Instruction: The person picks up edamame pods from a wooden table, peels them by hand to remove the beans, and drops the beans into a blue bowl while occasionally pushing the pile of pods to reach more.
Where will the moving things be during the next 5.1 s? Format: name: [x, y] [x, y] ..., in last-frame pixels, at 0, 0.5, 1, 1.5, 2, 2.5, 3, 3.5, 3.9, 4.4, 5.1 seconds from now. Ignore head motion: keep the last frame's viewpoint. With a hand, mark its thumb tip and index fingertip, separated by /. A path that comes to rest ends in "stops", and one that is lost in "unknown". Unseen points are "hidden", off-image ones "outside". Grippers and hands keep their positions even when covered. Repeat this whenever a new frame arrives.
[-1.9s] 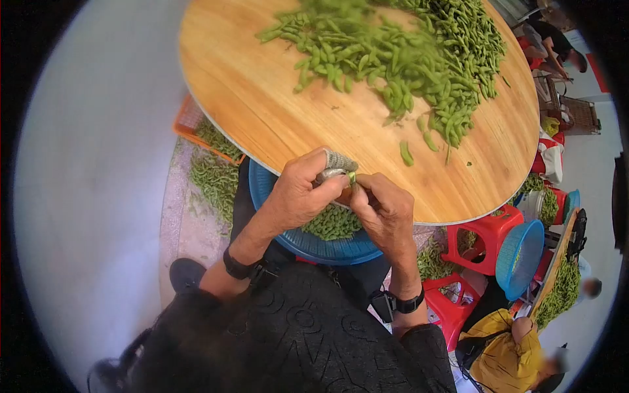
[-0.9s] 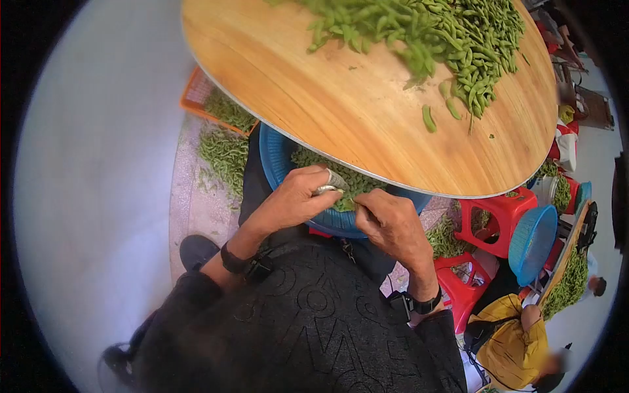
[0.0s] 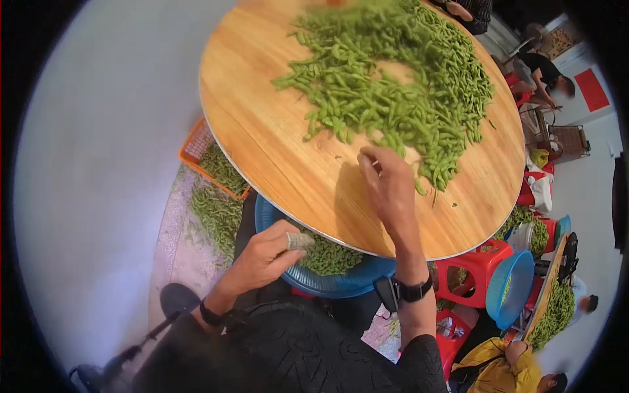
green edamame pod: hidden hidden [343, 149] [338, 167] [344, 175] [346, 175] [343, 172] [342, 174] [343, 171] [346, 174] [346, 177]
left hand: [301, 255]/[309, 246] [288, 202]/[289, 194] [314, 174]/[319, 172] [329, 176]/[333, 176] [333, 181]/[337, 184] [333, 180]/[337, 178] [334, 179]/[337, 183] [332, 181]/[334, 184] [331, 183]/[320, 186] [336, 182]/[339, 175] [335, 182]/[339, 181]
right hand: [364, 161]/[367, 154] [344, 140]/[352, 135] [350, 160]/[349, 156] [343, 183]/[345, 169] [346, 190]/[348, 176] [350, 188]/[351, 173] stops

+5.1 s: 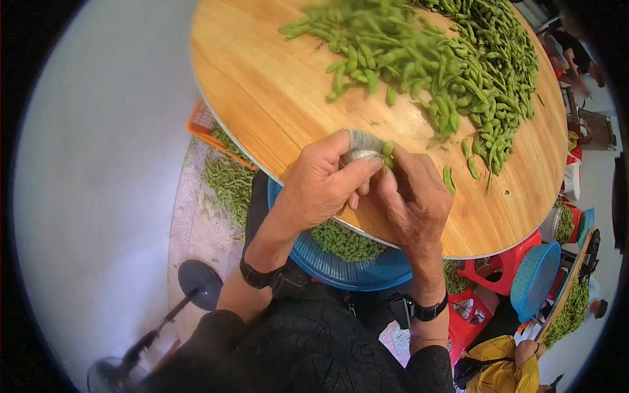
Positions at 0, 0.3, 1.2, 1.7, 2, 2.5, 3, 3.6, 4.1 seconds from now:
green edamame pod: [388, 154] [388, 155] [386, 151] [386, 161] [386, 171] [389, 179] [388, 175] [390, 179] [395, 181]
left hand: [373, 162]/[378, 160] [373, 163]/[373, 163] [377, 161]/[376, 171] [373, 167]/[363, 174] [374, 181]/[356, 177] [377, 189]/[372, 196] [379, 181]/[375, 188] [384, 178]/[382, 188] [388, 182]/[384, 190]
right hand: [388, 171]/[394, 146] [387, 172]/[392, 147] [387, 172]/[387, 146] [394, 178]/[397, 158] [394, 185]/[393, 166] [400, 184]/[383, 175] [397, 185]/[389, 159] [399, 194]/[396, 159] [402, 203]/[396, 181]

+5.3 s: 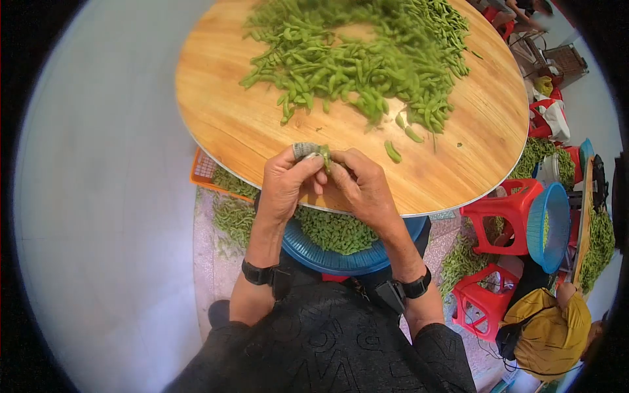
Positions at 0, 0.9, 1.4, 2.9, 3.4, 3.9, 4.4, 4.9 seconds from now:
green edamame pod: [325, 156] [323, 151] [211, 184] hidden hidden hidden hidden hidden
green edamame pod: [392, 151] [392, 151] [392, 151] [366, 156] [351, 164] [350, 167] [352, 171] [346, 173]
left hand: [320, 159]/[324, 160] [318, 161]/[320, 154] [207, 194]/[207, 188] [337, 176]/[343, 170] [348, 177]/[352, 173] [348, 180]/[351, 173] [348, 182]/[352, 177] [344, 184]/[342, 184]
right hand: [335, 168]/[331, 157] [335, 158]/[329, 159] [369, 168]/[347, 170] [373, 166]/[366, 159] [366, 174]/[360, 165] [364, 179]/[359, 169] [368, 174]/[359, 169] [356, 182]/[353, 174]

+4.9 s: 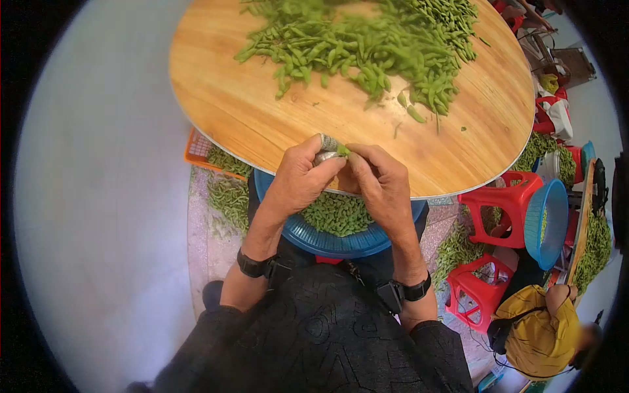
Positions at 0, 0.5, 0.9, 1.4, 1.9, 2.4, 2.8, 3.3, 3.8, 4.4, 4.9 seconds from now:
green edamame pod: [343, 151] [343, 157] [346, 160] [341, 149] [227, 174] hidden hidden hidden hidden hidden hidden
green edamame pod: [416, 115] [416, 115] [416, 115] [416, 115] [416, 115] [416, 115] [409, 107] [358, 147] [344, 154] [344, 166] [342, 150]
left hand: [341, 162]/[338, 162] [337, 167]/[335, 166] [339, 170]/[339, 169] [338, 159]/[339, 157] [226, 183]/[229, 176] [202, 205]/[203, 204] [196, 183]/[198, 178] [323, 154]/[330, 148] [328, 158]/[334, 154] [326, 165]/[334, 165] [333, 163]/[338, 155]
right hand: [354, 161]/[351, 152] [353, 168]/[352, 161] [356, 151]/[348, 163] [350, 157]/[342, 153] [363, 192]/[359, 194] [418, 141]/[419, 135] [418, 117]/[421, 111] [367, 151]/[359, 153] [351, 161]/[346, 159] [350, 171]/[342, 168] [350, 158]/[350, 153]

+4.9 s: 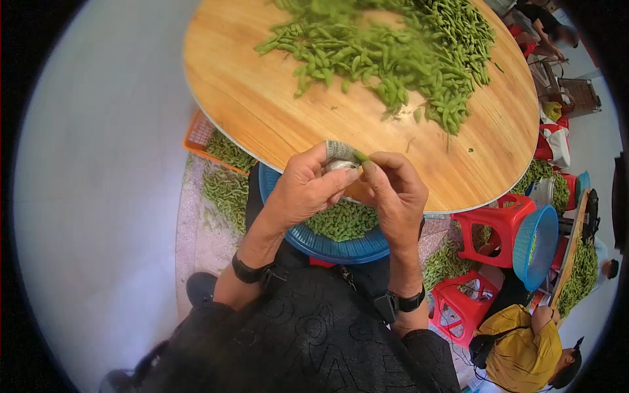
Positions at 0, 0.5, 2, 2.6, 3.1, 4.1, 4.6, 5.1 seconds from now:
green edamame pod: [361, 158] [360, 161] [358, 165] [360, 171] [364, 177] [360, 177] [248, 168] hidden
left hand: [353, 171]/[357, 163] [352, 171]/[354, 168] [346, 174]/[339, 171] [345, 181]/[336, 178] [352, 185]/[353, 180] [351, 181]/[353, 178] [243, 172]/[247, 168] [200, 173]/[203, 177]
right hand: [368, 168]/[368, 163] [363, 176]/[372, 168] [367, 177]/[367, 161] [367, 178]/[362, 169] [370, 183]/[363, 173] [370, 177]/[359, 169] [369, 205]/[361, 193] [412, 175]/[410, 169]

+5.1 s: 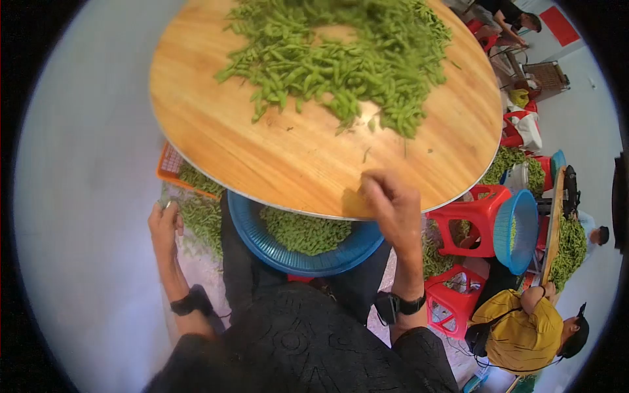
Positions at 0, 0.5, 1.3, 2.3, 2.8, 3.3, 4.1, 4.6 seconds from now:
short green edamame pod: [371, 125] [376, 122] [335, 178] [335, 194] [322, 207] [296, 227] hidden hidden
left hand: [173, 202]/[176, 206] [197, 188]/[199, 181] [328, 183]/[331, 181] [321, 203]/[319, 203] [312, 221]/[309, 214] [283, 239]/[285, 228] [181, 215]/[181, 216] [174, 205]/[174, 199]
right hand: [368, 184]/[367, 178] [376, 130]/[381, 126] [342, 189]/[345, 176] [348, 191]/[338, 189] [330, 210]/[327, 202] [327, 213]/[315, 213] [370, 128]/[372, 123] [371, 118]/[377, 114]

